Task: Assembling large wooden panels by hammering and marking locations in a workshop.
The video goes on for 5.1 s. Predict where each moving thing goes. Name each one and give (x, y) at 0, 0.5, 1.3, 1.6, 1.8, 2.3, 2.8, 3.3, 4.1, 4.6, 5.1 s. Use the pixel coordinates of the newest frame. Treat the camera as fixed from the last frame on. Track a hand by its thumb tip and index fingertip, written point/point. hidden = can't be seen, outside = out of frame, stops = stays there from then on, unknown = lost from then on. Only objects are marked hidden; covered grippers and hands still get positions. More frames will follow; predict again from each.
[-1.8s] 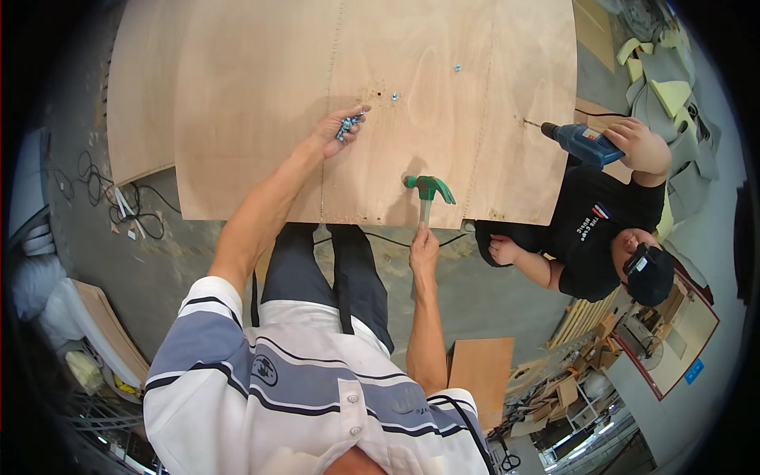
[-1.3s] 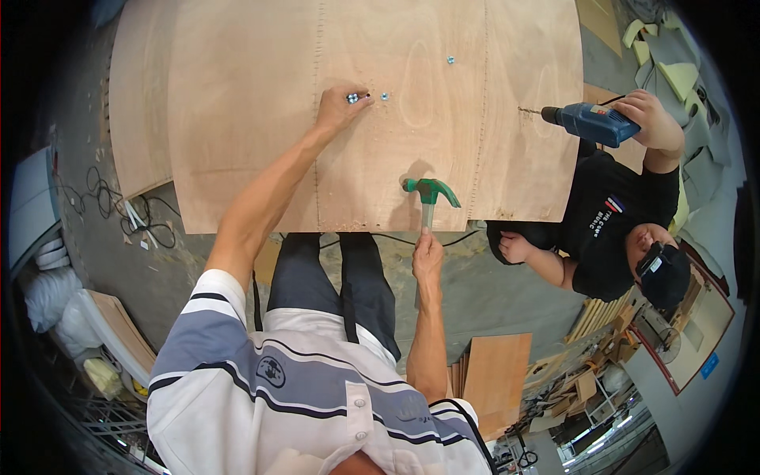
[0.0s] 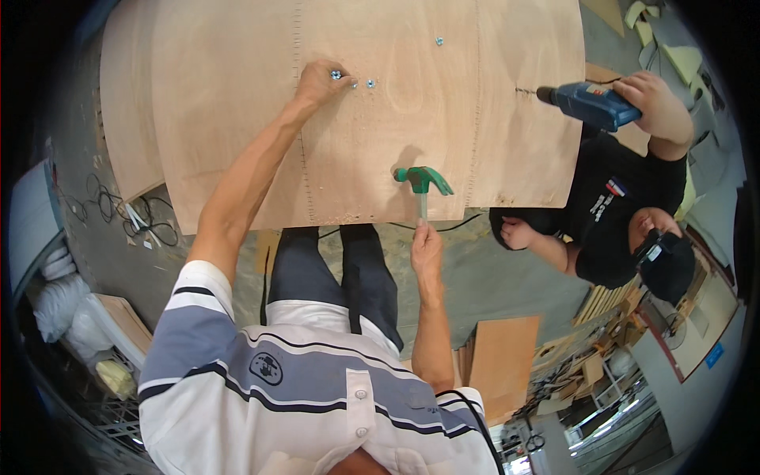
green claw hammer: (420, 190) (493, 25) (422, 85) (514, 59) (391, 88) (455, 210) (471, 188) (449, 131) (443, 129) (447, 148) (436, 109)
large plywood panel: (315, 89) (315, 89) (315, 89) (315, 89) (315, 89) (318, 54) (331, 17) (315, 20) (315, 49) (329, 9) (329, 7)
handful of silver T-nuts: (336, 75) (278, 254) (268, 236) (262, 241) (263, 234) (263, 235) (265, 218) (253, 198) (330, 144) (251, 159) (323, 24)
silver T-nut: (354, 84) (352, 29) stops
left hand: (354, 79)/(347, 77) (271, 235)/(278, 247) (270, 228)/(273, 234) (262, 228)/(263, 235) (263, 222)/(265, 228) (262, 218)/(263, 227) (262, 204)/(265, 210) (255, 181)/(255, 186) (336, 125)/(343, 128) (257, 129)/(258, 147) (336, 2)/(347, 7)
right hand: (422, 221)/(417, 235) (423, 102)/(415, 125) (419, 119)/(421, 134) (467, 105)/(445, 137) (404, 129)/(408, 150) (424, 227)/(425, 234) (432, 200)/(429, 203) (427, 161)/(434, 166) (423, 155)/(423, 157) (423, 160)/(419, 169) (419, 134)/(427, 148)

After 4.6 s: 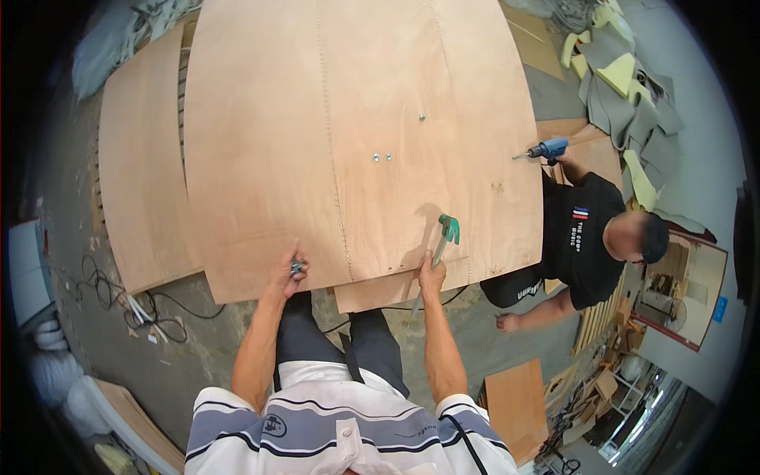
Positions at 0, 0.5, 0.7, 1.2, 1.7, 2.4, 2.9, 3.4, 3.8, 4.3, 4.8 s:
green claw hammer: (444, 237) (432, 208) (424, 207) (415, 204) (419, 207) (428, 215) (447, 210) (453, 209) (467, 216) (437, 234) (474, 237)
large plywood panel: (332, 125) (338, 119) (348, 114) (396, 126) (385, 122) (393, 124) (338, 128) (315, 129) (310, 130) (251, 118) (251, 148)
handful of silver T-nuts: (296, 268) (346, 150) hidden hidden hidden (379, 141) (359, 171) hidden hidden hidden hidden
silver T-nut: (422, 116) (422, 116) (422, 116) (422, 116) (414, 132) hidden hidden hidden hidden hidden hidden
left hand: (297, 242)/(300, 257) (356, 130)/(361, 132) (407, 110)/(406, 99) (397, 111)/(395, 107) (403, 129)/(399, 132) (392, 130)/(393, 134) (362, 147)/(364, 161) (196, 264)/(204, 270) (201, 255)/(210, 258) (147, 241)/(164, 241) (146, 263)/(165, 259)
right hand: (428, 251)/(424, 258) (423, 232)/(429, 241) (416, 230)/(422, 233) (413, 232)/(420, 230) (417, 234)/(423, 233) (429, 237)/(441, 234) (442, 232)/(456, 229) (446, 228)/(460, 230) (460, 238)/(465, 243) (420, 257)/(423, 259) (459, 261)/(465, 261)

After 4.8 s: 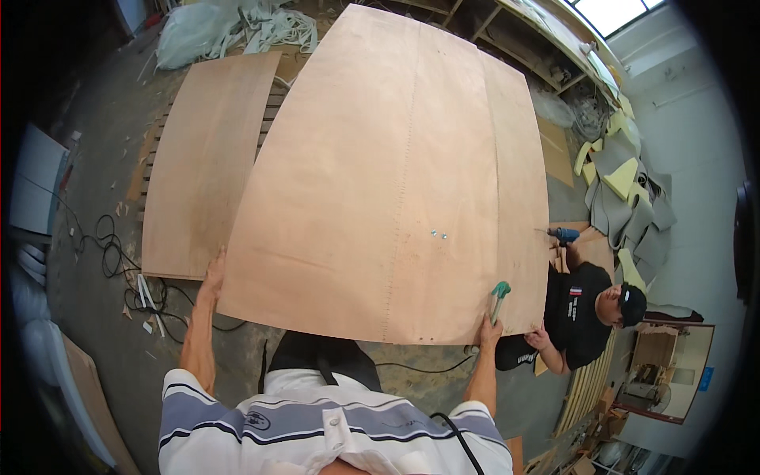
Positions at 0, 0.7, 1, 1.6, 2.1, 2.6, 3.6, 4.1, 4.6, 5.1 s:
green claw hammer: (499, 297) (512, 328) (495, 342) (454, 373) (378, 416) (375, 426) (231, 373) (259, 386) (237, 285) (230, 224)
large plywood panel: (386, 190) (372, 234) (364, 233) (302, 231) (250, 258) (244, 264) (140, 270) (154, 281) (150, 214) (162, 187)
left hand: (222, 247)/(238, 253) (233, 292)/(246, 296) (236, 306)/(249, 306) (161, 269)/(171, 270) (118, 288)/(129, 289) (124, 283)/(134, 286) (79, 322)/(83, 322) (93, 351)/(99, 358) (90, 276)/(94, 289) (102, 234)/(105, 246)
right hand: (487, 313)/(489, 316) (485, 308)/(490, 303) (497, 314)/(500, 314) (428, 385)/(431, 380) (349, 426)/(364, 427) (347, 433)/(358, 429) (212, 385)/(228, 390) (241, 399)/(255, 406) (220, 305)/(234, 308) (218, 243)/(227, 250)

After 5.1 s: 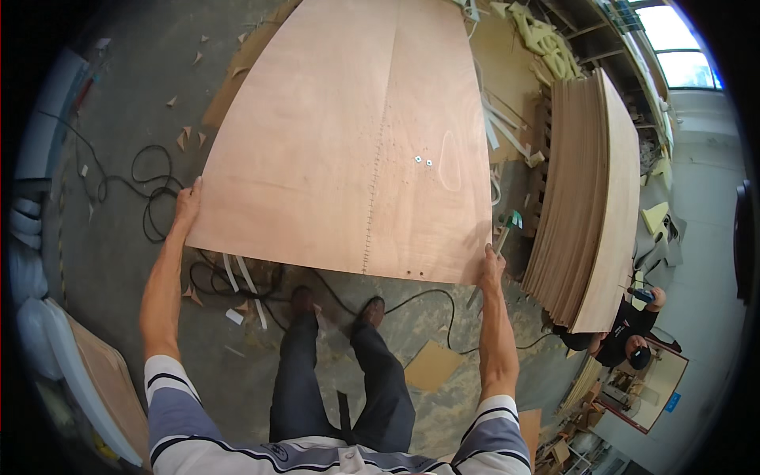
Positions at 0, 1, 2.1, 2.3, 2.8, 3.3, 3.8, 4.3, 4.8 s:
green claw hammer: (509, 227) (410, 277) (396, 276) (398, 274) (409, 275) (407, 267) stops
large plywood panel: (362, 125) (354, 192) (350, 222) (350, 225) (369, 211) stops
handful of silver T-nuts: hidden (318, 245) (309, 259) (309, 259) (324, 261) (353, 238) (361, 234) stops
left hand: (203, 178)/(201, 198) (322, 231)/(325, 235) (306, 245)/(311, 253) (310, 246)/(314, 253) (328, 247)/(330, 255) (363, 228)/(362, 229) (373, 228)/(374, 227) stops
right hand: (490, 243)/(486, 249) (405, 294)/(407, 300) (396, 289)/(388, 299) (396, 288)/(388, 298) (409, 285)/(402, 298) (404, 279)/(396, 291) stops

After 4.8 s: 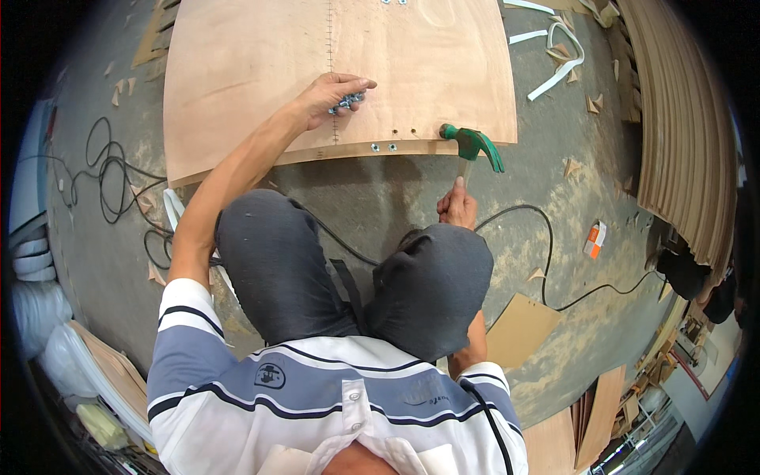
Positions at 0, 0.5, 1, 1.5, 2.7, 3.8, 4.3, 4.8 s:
green claw hammer: (467, 153) (467, 151) (465, 152) (465, 153) (626, 65) (461, 150) stops
handful of silver T-nuts: (347, 102) (372, 113) (395, 125) (399, 115) (283, 80) (327, 120) (363, 103) (388, 117)
silver T-nut: hidden (394, 108) (419, 127) (417, 131) (407, 138) stops
silver T-nut: hidden hidden hidden hidden hidden hidden (382, 121) (397, 134)
left hand: (366, 83)/(372, 88) (390, 101)/(392, 105) (412, 123)/(414, 124) (412, 127)/(411, 125) (289, 52)/(305, 53) (339, 106)/(352, 108) (383, 116)/(386, 115) (398, 128)/(395, 123)
right hand: (462, 179)/(446, 208) (460, 178)/(443, 208) (457, 178)/(440, 206) (456, 178)/(437, 207) (601, 151)/(586, 146) (466, 180)/(459, 207) (463, 179)/(455, 204) (460, 177)/(451, 202)

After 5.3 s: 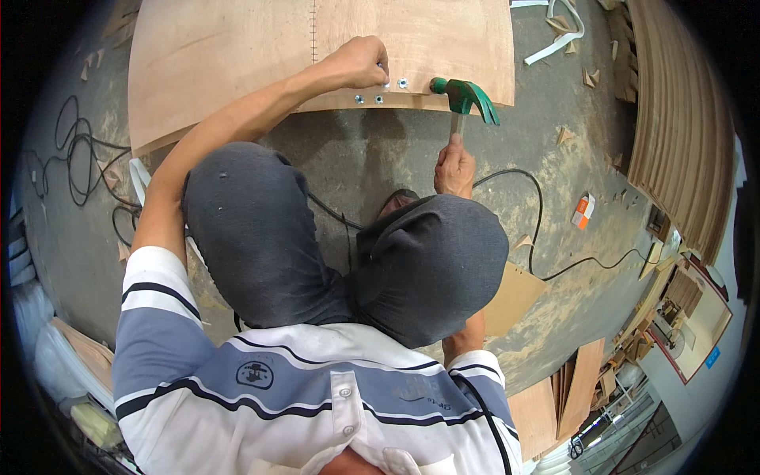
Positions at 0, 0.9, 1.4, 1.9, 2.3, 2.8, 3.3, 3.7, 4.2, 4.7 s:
green claw hammer: (460, 107) (497, 59) outside (457, 20) (398, 86) (570, 32) (551, 98) (593, 300) (677, 154) hidden
handful of silver T-nuts: (364, 51) (341, 24) hidden hidden hidden (220, 7) hidden hidden hidden hidden
left hand: (385, 79)/(380, 75) (371, 34)/(364, 38) outside outside outside/(202, 3) outside unknown
right hand: (454, 138)/(442, 165) (500, 118)/(489, 146) (501, 49)/(503, 77) (479, 73)/(479, 109) (425, 130)/(440, 145) (577, 80)/(537, 102) (582, 126)/(580, 164) (597, 315)/(573, 348) (684, 166)/(668, 193) unknown

